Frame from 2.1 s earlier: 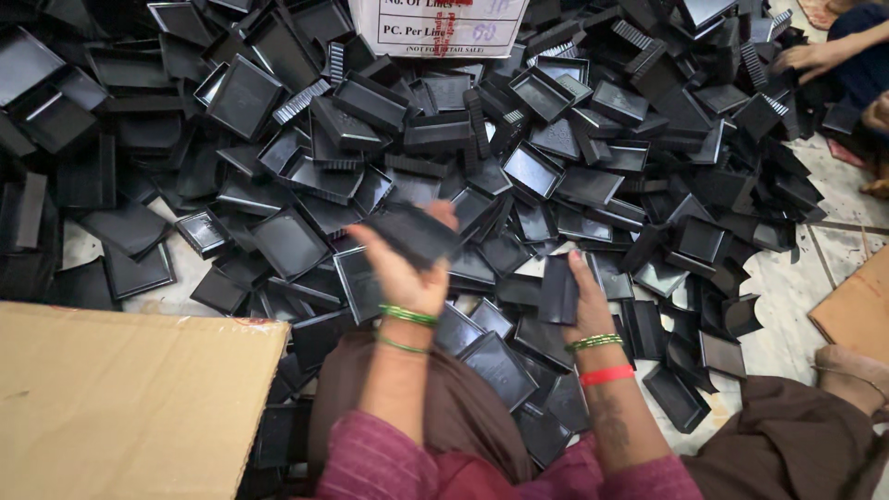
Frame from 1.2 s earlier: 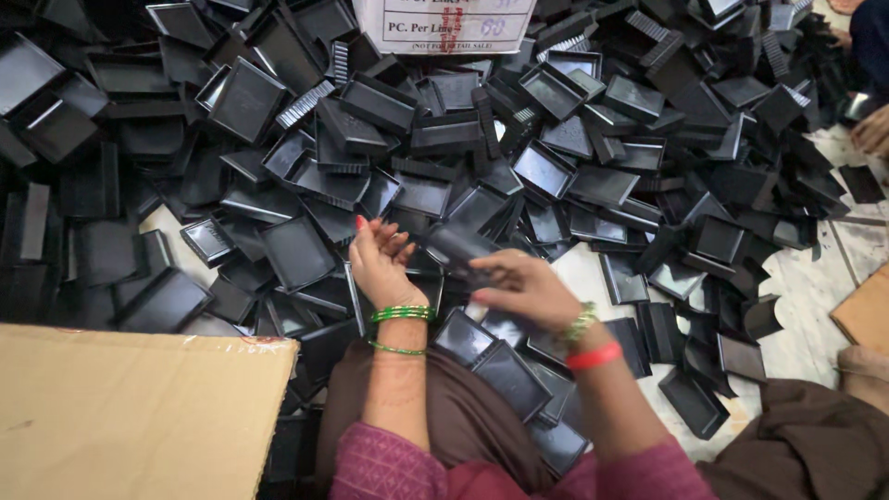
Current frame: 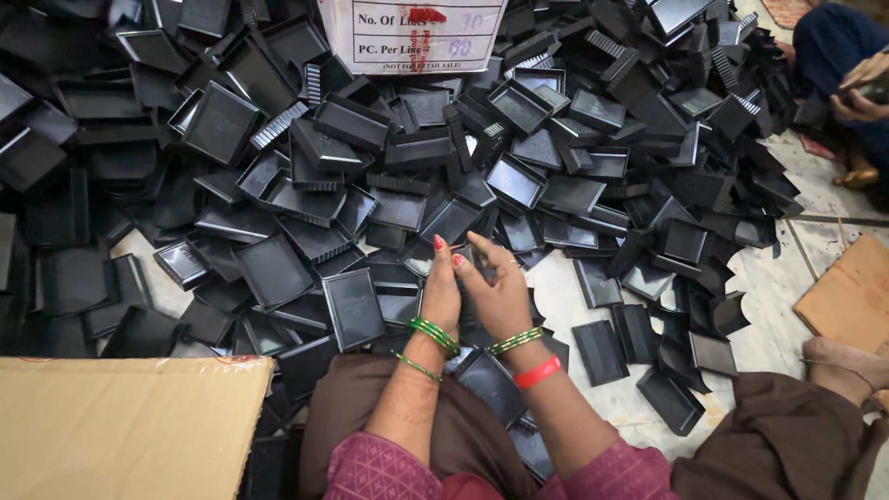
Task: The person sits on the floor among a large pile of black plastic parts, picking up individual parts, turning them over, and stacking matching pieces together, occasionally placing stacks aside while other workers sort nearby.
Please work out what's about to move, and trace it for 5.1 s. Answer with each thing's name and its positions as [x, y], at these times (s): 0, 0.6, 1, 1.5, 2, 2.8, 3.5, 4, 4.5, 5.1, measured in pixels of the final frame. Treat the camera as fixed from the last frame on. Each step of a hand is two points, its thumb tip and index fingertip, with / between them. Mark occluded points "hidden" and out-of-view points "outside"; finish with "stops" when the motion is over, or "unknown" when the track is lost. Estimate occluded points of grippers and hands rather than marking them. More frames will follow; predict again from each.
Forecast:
black plastic cover: [469, 285] [480, 297] [493, 297] [529, 434] stops
black ribbed plastic tray: hidden hidden hidden hidden [506, 206] [429, 220] [418, 269] [458, 290] [457, 280] [535, 365]
black plastic cover: hidden hidden hidden hidden hidden hidden [531, 247] [492, 285] [489, 284] [551, 366]
left hand: [434, 242]/[469, 243] [465, 246]/[477, 267] [493, 268]/[485, 280] [439, 241]/[448, 247] [433, 253]/[439, 256] [460, 259]/[433, 241] [409, 243]/[423, 249] [465, 240]/[488, 244] [477, 245]/[489, 251] [505, 270]/[495, 275]
right hand: [459, 264]/[471, 236] [488, 258]/[483, 240] [509, 255]/[513, 279] [513, 404]/[524, 379] [508, 217]/[521, 200] [456, 297]/[440, 273] [531, 250]/[554, 242] [489, 261]/[497, 235] [501, 254]/[490, 235] [541, 311]/[538, 319]

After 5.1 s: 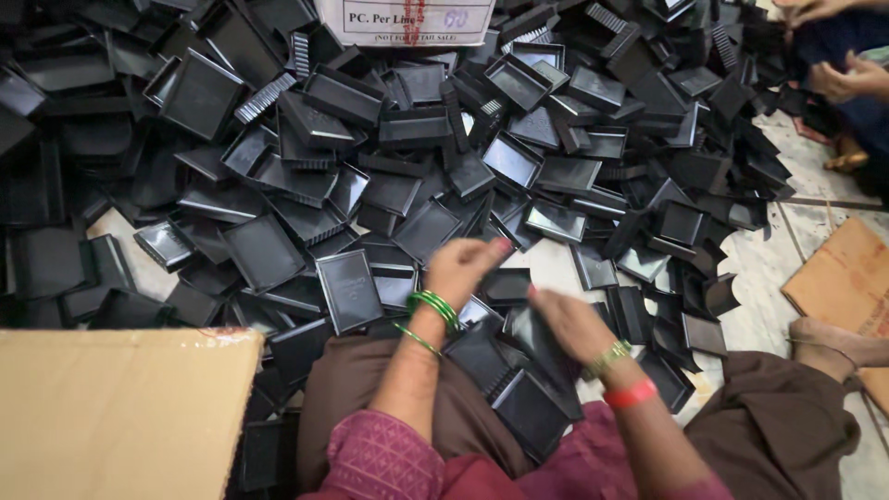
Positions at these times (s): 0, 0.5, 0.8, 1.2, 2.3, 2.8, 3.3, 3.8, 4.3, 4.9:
black ribbed plastic tray: [539, 347] [609, 414] stops
black ribbed plastic tray: hidden [424, 231] [425, 231] [423, 226] [415, 172] [534, 277] [533, 257] [580, 334] hidden hidden
black curved plastic cover: [593, 267] [587, 261] [580, 267] [591, 271] [630, 312] [565, 268] [541, 256] [586, 334] hidden hidden
black ribbed plastic tray: hidden hidden hidden hidden hidden [394, 155] [394, 155] [394, 155] [394, 153] [471, 187]
left hand: [500, 252]/[489, 257] [473, 260]/[459, 252] [443, 263]/[422, 243] [442, 254]/[416, 235] [375, 158]/[383, 157] [525, 235]/[549, 248] [521, 236]/[546, 240] [579, 318]/[553, 319] [417, 184]/[391, 150] [444, 160]/[450, 156]
right hand: [536, 293]/[532, 302] [567, 258]/[602, 252] [558, 276]/[594, 267] [578, 289]/[605, 265] [641, 332]/[628, 287] [563, 279]/[563, 237] [538, 284]/[550, 237] [593, 306]/[589, 322] [574, 320]/[577, 308] [534, 246]/[563, 223]

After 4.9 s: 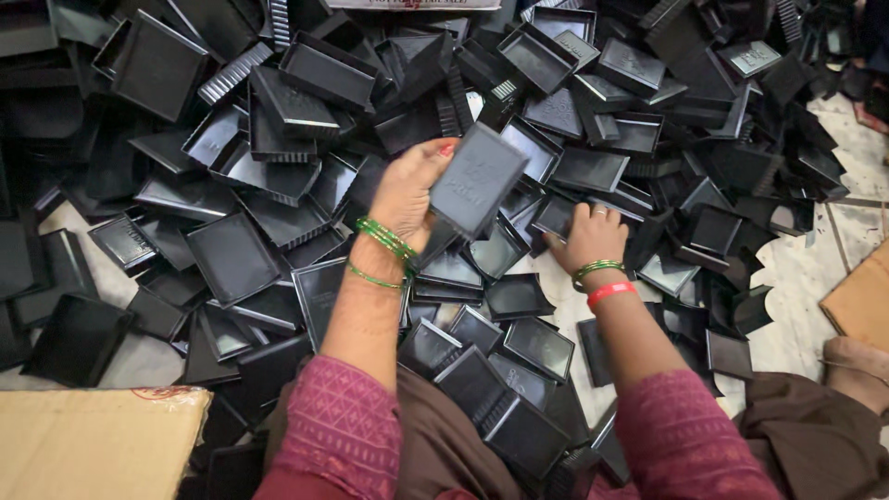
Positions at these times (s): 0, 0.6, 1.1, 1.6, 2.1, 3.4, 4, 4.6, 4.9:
black ribbed plastic tray: [476, 181] [568, 216] [567, 230] [604, 322] [612, 350] hidden hidden hidden hidden
black plastic cover: [558, 219] [603, 212] [576, 229] [611, 321] [617, 350] hidden hidden hidden hidden
black ribbed plastic case: hidden hidden hidden hidden hidden [571, 276] [567, 258] [616, 354] hidden
left hand: [449, 144]/[456, 139] [573, 208]/[561, 201] [569, 209]/[565, 203] [601, 276]/[564, 281] [483, 161]/[506, 122] [562, 263]/[580, 269] [558, 242]/[576, 243] [613, 344]/[574, 331] [505, 209]/[480, 204]
right hand: [546, 237]/[580, 214] [603, 214]/[593, 179] [592, 220]/[586, 182] [622, 266]/[614, 281] [603, 355]/[623, 320] [574, 278]/[600, 242] [582, 251]/[581, 218] [634, 317]/[627, 329] [589, 330]/[588, 324]

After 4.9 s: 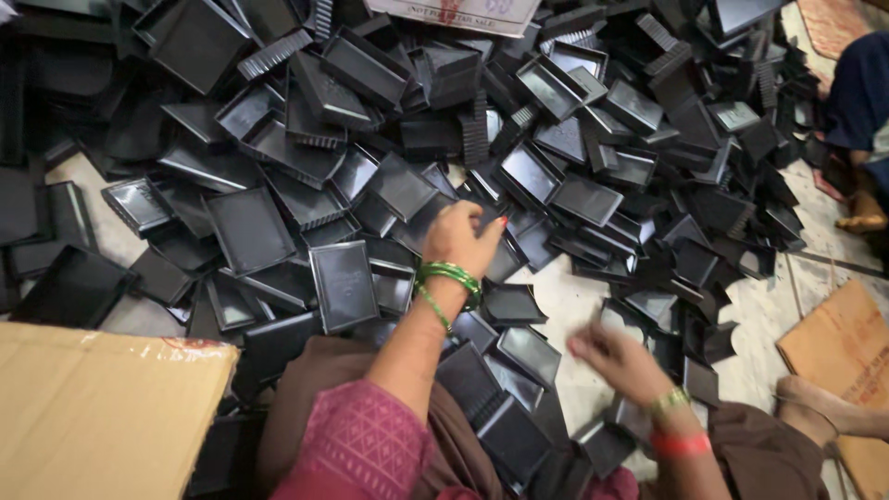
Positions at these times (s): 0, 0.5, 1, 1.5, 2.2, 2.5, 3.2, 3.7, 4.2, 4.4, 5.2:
black ribbed plastic tray: [474, 132] [480, 123] [514, 226] [482, 228] [496, 238] [508, 233] [510, 220] [574, 294] hidden hidden hidden
black plastic cover: [585, 200] [585, 200] [585, 200] [583, 202] [519, 236] [529, 231] [518, 224] [581, 295] hidden hidden hidden
black ribbed plastic tray: hidden hidden hidden hidden hidden hidden [411, 170] [411, 170] [407, 160] [422, 175] [542, 262]
black plastic cover: hidden hidden hidden hidden hidden hidden hidden hidden hidden [585, 262] [572, 275]
left hand: [505, 225]/[482, 217] [468, 204]/[450, 195] [511, 255]/[490, 195] [480, 193]/[475, 200] [479, 185]/[521, 199] [495, 182]/[532, 196] [505, 194]/[519, 209] [586, 299]/[556, 292] [447, 192]/[430, 175] [460, 197]/[445, 186] [553, 213]/[529, 218]
right hand: [569, 349]/[568, 344] [467, 142]/[503, 100] [530, 237]/[550, 213] [574, 211]/[598, 196] [519, 237]/[545, 194] [532, 236]/[557, 190] [519, 233]/[532, 195] [609, 267]/[595, 287] [597, 345]/[597, 335] [572, 267]/[587, 252] [590, 250]/[573, 241]

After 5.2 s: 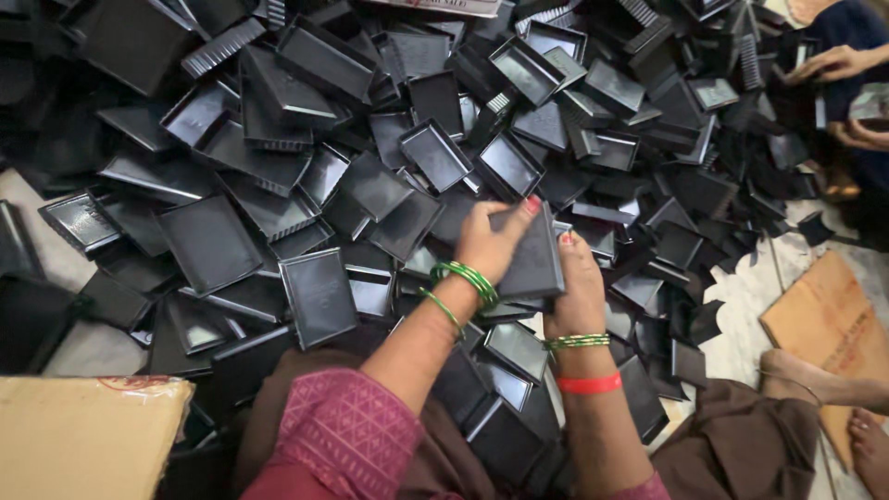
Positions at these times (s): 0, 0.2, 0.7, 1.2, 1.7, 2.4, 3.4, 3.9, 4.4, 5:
black ribbed plastic tray: [525, 253] [539, 242] [553, 253] [552, 244] [550, 229] [561, 486] hidden hidden hidden hidden
black plastic cover: [556, 264] [569, 252] [568, 256] [576, 248] [563, 228] [567, 485] hidden hidden hidden hidden
black curved plastic cover: hidden hidden hidden hidden hidden hidden [639, 236] [613, 250] [550, 265] [512, 255]
left hand: [533, 202]/[510, 207] [574, 229]/[503, 211] [560, 205]/[578, 222] [556, 201]/[571, 208] [556, 223]/[557, 216] [433, 194]/[431, 182] [368, 155]/[363, 150] [345, 139]/[316, 120] [481, 180]/[457, 161] [510, 196]/[507, 216]
right hand: [572, 238]/[556, 229] [576, 236]/[577, 219] [585, 229]/[566, 215] [587, 233]/[576, 201] [577, 233]/[567, 199] [607, 419]/[598, 406] [651, 223]/[661, 231] [646, 236]/[612, 214] [527, 265]/[569, 226] [516, 222]/[542, 184]

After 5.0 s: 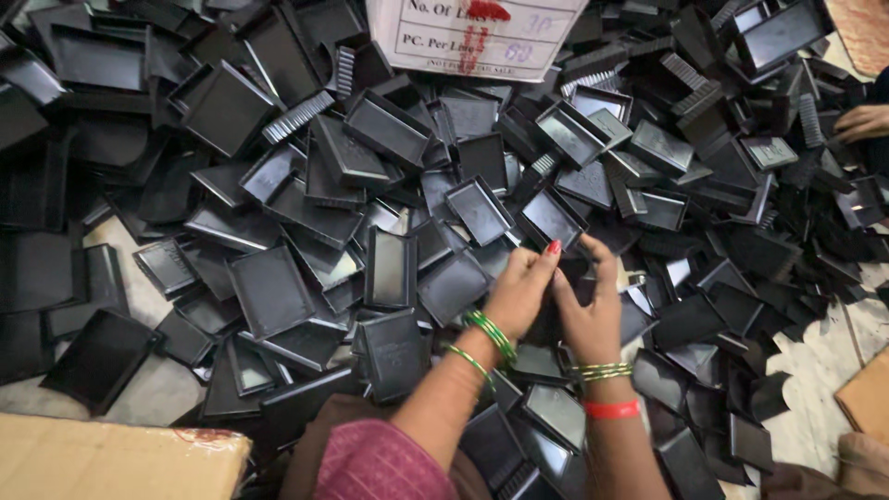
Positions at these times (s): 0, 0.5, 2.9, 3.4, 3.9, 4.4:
cardboard box with white label: [472, 36] [472, 36] outside [524, 1] outside outside
black curved plastic cover: [553, 308] [533, 279] hidden hidden hidden hidden
black plastic tray: hidden hidden [476, 216] [429, 205] [435, 174] hidden
left hand: [552, 250]/[548, 269] [525, 242]/[521, 239] [425, 196]/[454, 199] [380, 189]/[403, 184] [416, 135]/[411, 114] [664, 245]/[658, 184]
right hand: [558, 276]/[585, 240] [549, 244]/[546, 227] outside [467, 35]/outside [595, 475]/[608, 409] outside/[573, 482]

